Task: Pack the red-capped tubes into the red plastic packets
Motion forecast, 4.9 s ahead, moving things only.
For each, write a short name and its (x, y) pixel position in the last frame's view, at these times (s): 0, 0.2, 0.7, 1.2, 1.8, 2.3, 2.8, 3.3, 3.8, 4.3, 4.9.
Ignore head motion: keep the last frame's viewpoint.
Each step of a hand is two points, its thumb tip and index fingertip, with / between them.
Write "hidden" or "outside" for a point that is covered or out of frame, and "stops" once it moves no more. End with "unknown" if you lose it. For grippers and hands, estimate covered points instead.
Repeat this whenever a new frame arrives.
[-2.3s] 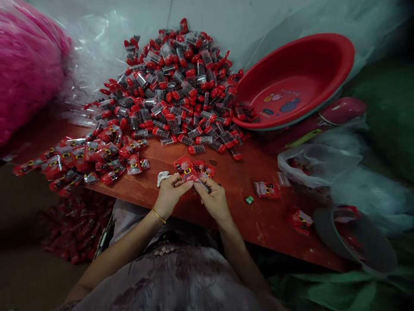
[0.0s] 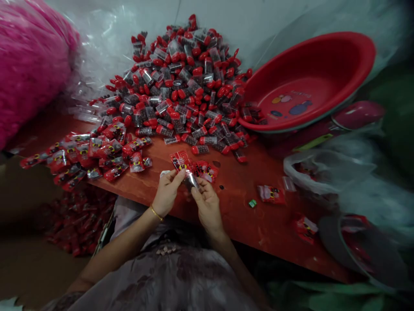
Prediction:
red printed plastic packet: (184, 166) (187, 167) (182, 168) (182, 175) (89, 182) hidden hidden hidden hidden hidden hidden
bunch of filled red packets: (111, 155) (111, 155) (111, 155) (111, 155) (111, 155) (106, 160) (73, 189) (57, 217) (67, 209) hidden hidden
left hand: (187, 171)/(189, 177) (190, 174)/(192, 180) (182, 172)/(189, 184) (188, 178)/(193, 182) (110, 184)/(110, 183) (76, 227)/(71, 224) unknown
right hand: (192, 187)/(192, 183) (193, 188)/(190, 187) (191, 189)/(189, 189) (188, 189)/(189, 192) (150, 179)/(153, 171) (121, 178)/(125, 143) (78, 210)/(73, 171) (65, 233)/(65, 217) (76, 223)/(83, 213) (112, 136)/(99, 123) (140, 132)/(130, 132)

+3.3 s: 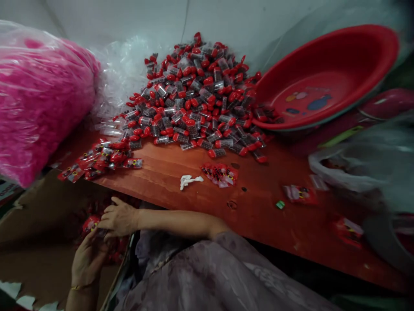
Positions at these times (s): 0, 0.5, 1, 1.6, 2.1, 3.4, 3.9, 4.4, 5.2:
bunch of filled red packets: (92, 224) (100, 216) hidden hidden hidden hidden hidden hidden hidden
red printed plastic packet: hidden hidden hidden hidden hidden (229, 189) (223, 195) (213, 180) (208, 180)
left hand: (101, 229)/(102, 221) (113, 220)/(114, 220) unknown
right hand: (102, 238)/(99, 224) (109, 229)/(114, 220) (134, 147)/(122, 136) (159, 141)/(149, 142) (203, 146)/(197, 141) (219, 195)/(215, 196) (224, 192)/(225, 204) (220, 171)/(218, 182) (224, 163)/(224, 155)

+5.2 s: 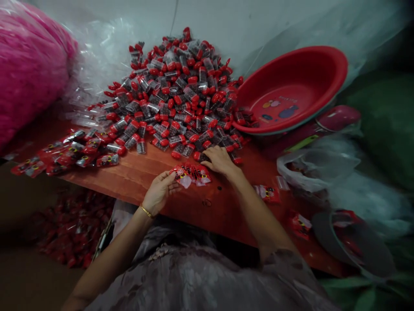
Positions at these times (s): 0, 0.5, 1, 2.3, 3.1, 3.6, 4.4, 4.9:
red printed plastic packet: (182, 178) (191, 181) (188, 181) (197, 179) (193, 175) (196, 176) (188, 171) (182, 169)
red-capped clear tube: (202, 157) (208, 204) (203, 198) (202, 196) (202, 191) (203, 188) (196, 184) (189, 182)
left hand: (179, 172)/(174, 175) (189, 177)/(184, 178) (188, 179)/(184, 178) (203, 195)/(201, 188) (195, 178)/(193, 185) (198, 180)/(195, 183) (196, 181)/(196, 184) (192, 178)/(194, 179)
right hand: (202, 161)/(203, 154) (205, 211)/(203, 196) (197, 205)/(196, 192) (211, 186)/(203, 183) (199, 198)/(195, 199) (200, 192)/(196, 198) (192, 190)/(190, 196) (186, 187)/(183, 192)

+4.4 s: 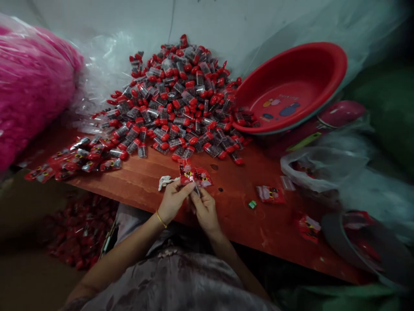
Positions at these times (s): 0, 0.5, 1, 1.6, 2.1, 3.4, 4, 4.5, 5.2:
red printed plastic packet: (187, 174) (181, 171) (171, 179) (167, 183) (105, 176) stops
red-capped clear tube: (194, 187) (188, 185) (177, 188) (172, 189) hidden hidden hidden hidden hidden
red printed plastic packet: hidden hidden hidden hidden hidden (207, 172) (214, 165) (205, 160) (191, 160)
left hand: (194, 183)/(195, 186) (190, 180)/(193, 181) (179, 180)/(184, 182) (174, 186)/(182, 188) (138, 174)/(147, 172) (203, 168)/(198, 175) (205, 163)/(204, 155) (206, 158)/(204, 165) (194, 155)/(188, 163)
right hand: (191, 192)/(189, 199) (185, 190)/(183, 194) (181, 194)/(181, 201) (169, 192)/(176, 201) (206, 182)/(205, 174) (214, 171)/(210, 182) (218, 169)/(213, 170) (211, 163)/(205, 166) (221, 160)/(223, 160)

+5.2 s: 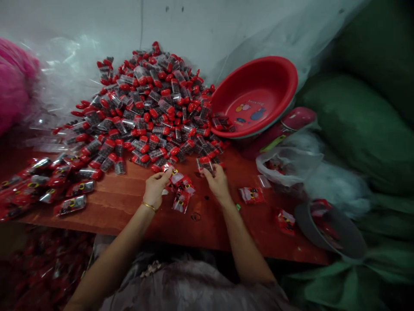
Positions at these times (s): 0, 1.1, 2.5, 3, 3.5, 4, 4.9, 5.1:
red printed plastic packet: (173, 175) (180, 190) (183, 181) (181, 179) (178, 177) (169, 183) (167, 188) (166, 187)
red-capped clear tube: (210, 168) (195, 213) (191, 201) (189, 195) (188, 194) (178, 196) (176, 200) (174, 199)
left hand: (174, 170)/(170, 177) (179, 186)/(176, 191) (188, 196)/(190, 199) (187, 193)/(189, 199) (186, 189)/(187, 199) (178, 183)/(180, 191) (178, 193)/(185, 195) (172, 189)/(183, 193)
right hand: (203, 169)/(205, 169) (200, 220)/(196, 206) (190, 205)/(192, 191) (188, 200)/(190, 185) (188, 199)/(189, 184) (189, 199)/(182, 202) (181, 205)/(175, 208) (180, 207)/(176, 212)

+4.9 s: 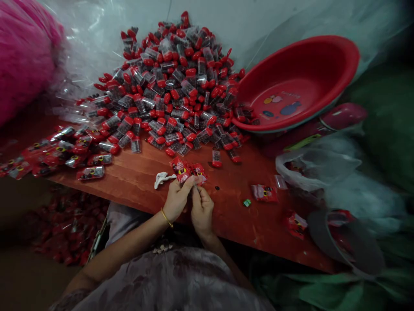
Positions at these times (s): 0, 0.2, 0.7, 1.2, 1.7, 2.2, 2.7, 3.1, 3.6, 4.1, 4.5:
red printed plastic packet: (182, 170) (181, 169) (181, 168) (164, 170) (145, 182) (146, 182) (145, 181) (144, 182) (146, 183) (112, 178) (115, 174)
red-capped clear tube: (190, 183) (188, 181) (187, 181) (170, 180) hidden hidden hidden hidden hidden hidden hidden
left hand: (195, 175)/(199, 179) (190, 171)/(197, 177) (189, 174)/(196, 178) (171, 180)/(172, 180) (145, 189)/(148, 180) (144, 190)/(147, 186) (144, 190)/(148, 186) (144, 191)/(147, 179) (145, 189)/(148, 181) (116, 183)/(117, 181) (131, 175)/(119, 166)
right hand: (195, 188)/(188, 190) (193, 189)/(188, 194) (191, 188)/(185, 194) (172, 188)/(166, 185) (147, 187)/(146, 184) (148, 187)/(151, 192) (154, 186)/(150, 183) (153, 184)/(149, 185) (152, 186)/(151, 188) (175, 184)/(171, 179) (206, 188)/(205, 182)

